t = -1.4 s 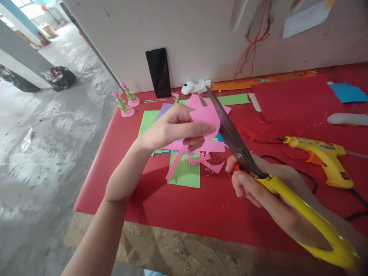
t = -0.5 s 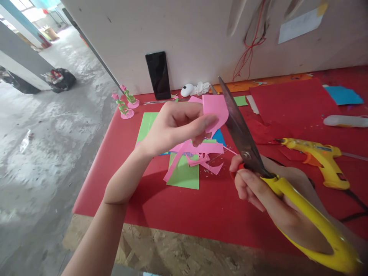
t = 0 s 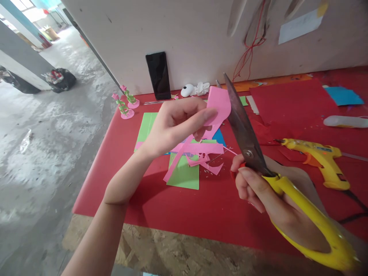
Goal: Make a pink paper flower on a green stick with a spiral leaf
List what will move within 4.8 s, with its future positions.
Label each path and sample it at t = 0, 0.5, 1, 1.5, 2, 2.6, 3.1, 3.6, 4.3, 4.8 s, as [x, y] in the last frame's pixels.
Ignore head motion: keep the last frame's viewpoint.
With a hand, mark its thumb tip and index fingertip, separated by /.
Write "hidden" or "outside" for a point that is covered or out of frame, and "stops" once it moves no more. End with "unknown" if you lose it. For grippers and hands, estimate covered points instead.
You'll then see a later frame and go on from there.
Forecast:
scissors with yellow and red handles: [263, 172] [258, 172] [258, 171] [261, 170] [261, 170] [254, 170] [257, 168] [273, 156] [301, 143] [313, 143]
pink paper circle: [219, 107] [214, 110] [218, 115] [221, 112] [221, 109] [222, 122] [224, 118] [219, 111] [250, 149] [258, 148]
left hand: [217, 103]/[199, 132] [219, 111]/[188, 135] [218, 117]/[193, 140] [216, 113]/[203, 137] [215, 108]/[202, 131] [221, 120]/[198, 142] [224, 112]/[204, 137] [217, 108]/[203, 132] [249, 140]/[260, 145] [252, 166]/[278, 145]
right hand: [237, 162]/[233, 175] [232, 166]/[222, 169] [235, 163]/[230, 173] [236, 163]/[231, 172] [237, 162]/[233, 171] [233, 165]/[223, 168] [236, 163]/[232, 175] [248, 153]/[241, 163] [257, 144]/[287, 200] [263, 142]/[287, 200]

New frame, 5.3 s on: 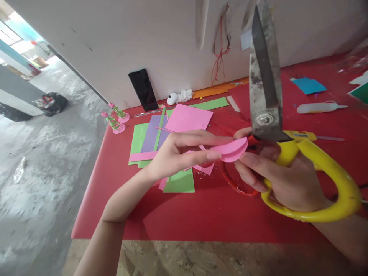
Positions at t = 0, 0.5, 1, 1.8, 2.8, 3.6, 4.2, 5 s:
scissors with yellow and red handles: [272, 136] [269, 132] [255, 130] [249, 132] hidden [234, 171] [244, 165] [257, 141]
pink paper circle: [231, 149] [225, 142] [218, 142] [215, 142] [192, 146] [192, 141] [195, 141] [221, 150]
left hand: [222, 155]/[235, 151] [216, 131]/[210, 155] [219, 148]/[225, 140] [213, 134]/[195, 155] [207, 138]/[193, 165] [197, 133]/[189, 163] [201, 134]/[192, 164] [236, 169]/[220, 168]
right hand: [234, 147]/[248, 178] [232, 141]/[238, 158] [228, 136]/[251, 166] [222, 139]/[252, 170] unknown

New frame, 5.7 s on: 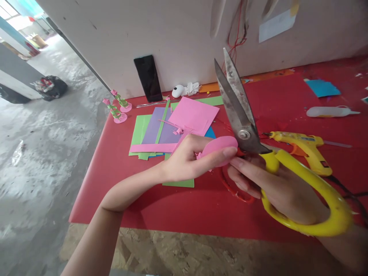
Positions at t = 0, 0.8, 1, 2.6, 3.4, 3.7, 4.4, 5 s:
scissors with yellow and red handles: [256, 148] [233, 173] [234, 172] hidden [250, 158] [250, 140] [270, 129] [262, 135]
pink paper circle: [220, 150] [197, 130] [199, 130] [196, 132] [199, 127] [218, 152] [230, 138] [234, 139]
left hand: [236, 157]/[204, 169] [204, 127]/[196, 153] [206, 126]/[199, 152] [206, 126]/[199, 158] [213, 126]/[198, 157] [232, 159]/[211, 172] [237, 158]/[234, 120] [235, 156]/[238, 130]
right hand: [224, 151]/[255, 189] [209, 169]/[207, 180] [212, 165]/[209, 177] unknown

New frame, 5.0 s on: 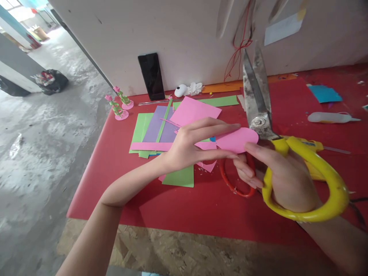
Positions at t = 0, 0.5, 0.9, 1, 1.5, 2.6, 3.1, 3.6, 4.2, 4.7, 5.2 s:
scissors with yellow and red handles: [266, 137] [277, 129] [259, 136] [261, 132] [246, 134] [213, 132] [197, 109] [190, 109] [156, 126] [145, 134] [145, 134]
pink paper circle: [237, 140] [227, 128] [225, 144] [226, 141] hidden [119, 175] [125, 175] stops
left hand: [237, 157]/[242, 132] [225, 135]/[227, 129] [222, 126]/[218, 149] [228, 136]/[222, 144] [169, 129]/[168, 130] [129, 174]/[135, 171] [129, 176]/[135, 175] [130, 177]/[133, 176] [130, 176]/[134, 175] [130, 177]/[135, 173] [131, 178]/[134, 176]
right hand: [236, 140]/[249, 176] [246, 130]/[246, 155] [228, 142]/[240, 159] [228, 140]/[246, 162] [222, 138]/[223, 144] [211, 127]/[214, 125] [196, 109]/[198, 103] [193, 110]/[193, 102] [161, 128]/[163, 121] [146, 129]/[149, 123] [211, 115]/[214, 110]

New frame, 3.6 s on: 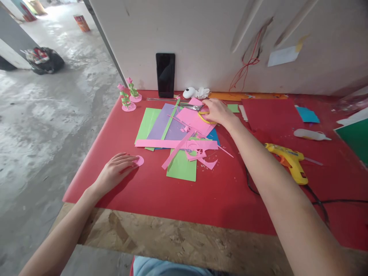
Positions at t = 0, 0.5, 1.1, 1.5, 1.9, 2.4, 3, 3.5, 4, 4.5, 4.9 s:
scissors with yellow and red handles: [200, 110] [172, 120] [158, 127] stops
green paper stick: hidden hidden hidden hidden hidden [235, 124] [209, 122] [192, 135] [197, 145] [173, 122] [169, 123]
left hand: [135, 167]/[136, 166] [135, 166]/[138, 166] [134, 167]/[139, 164] [135, 168]/[139, 166] [135, 168]/[137, 166] [137, 165]/[141, 167] [189, 145]/[192, 147] [190, 126]/[192, 133] [196, 136]/[206, 135] [170, 104]/[177, 109] [167, 109]/[174, 110]
right hand: [199, 112]/[199, 105] [169, 124]/[171, 118] [153, 123]/[157, 118] [215, 119]/[218, 114] [216, 125]/[220, 121] [243, 129]/[238, 132] [218, 134]/[219, 136] [197, 151]/[199, 154] [193, 150]/[192, 166] [207, 129]/[203, 136] [186, 131]/[186, 129]

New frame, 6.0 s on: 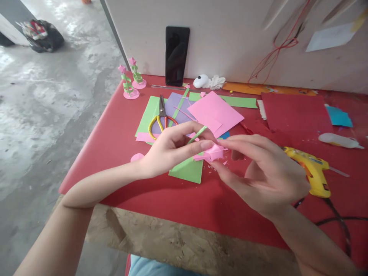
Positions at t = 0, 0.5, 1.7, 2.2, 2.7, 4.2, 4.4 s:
green paper stick: [194, 137] [193, 135] [204, 157] [242, 157] [254, 136] [263, 126] [269, 114]
small pink paper flower: [215, 152] [221, 145] [213, 173] stops
yellow hot glue gun: [311, 166] [311, 166] [308, 164] [305, 161] [312, 160] [328, 166] [325, 168]
crumpled red paper scrap: [257, 140] [257, 140] [257, 140] [257, 140] [254, 146] [272, 131] [274, 129]
left hand: [226, 142]/[212, 147] [220, 140]/[216, 145] [211, 157]/[217, 166] [247, 157]/[241, 172] [258, 146]/[257, 139] [264, 127]/[261, 133] [269, 117]/[268, 124]
right hand: [211, 156]/[212, 142] [219, 149]/[224, 141] [306, 165]/[314, 161] [298, 166]/[306, 162] [306, 165]/[314, 162] [312, 171]/[320, 168] [311, 173]/[319, 170]

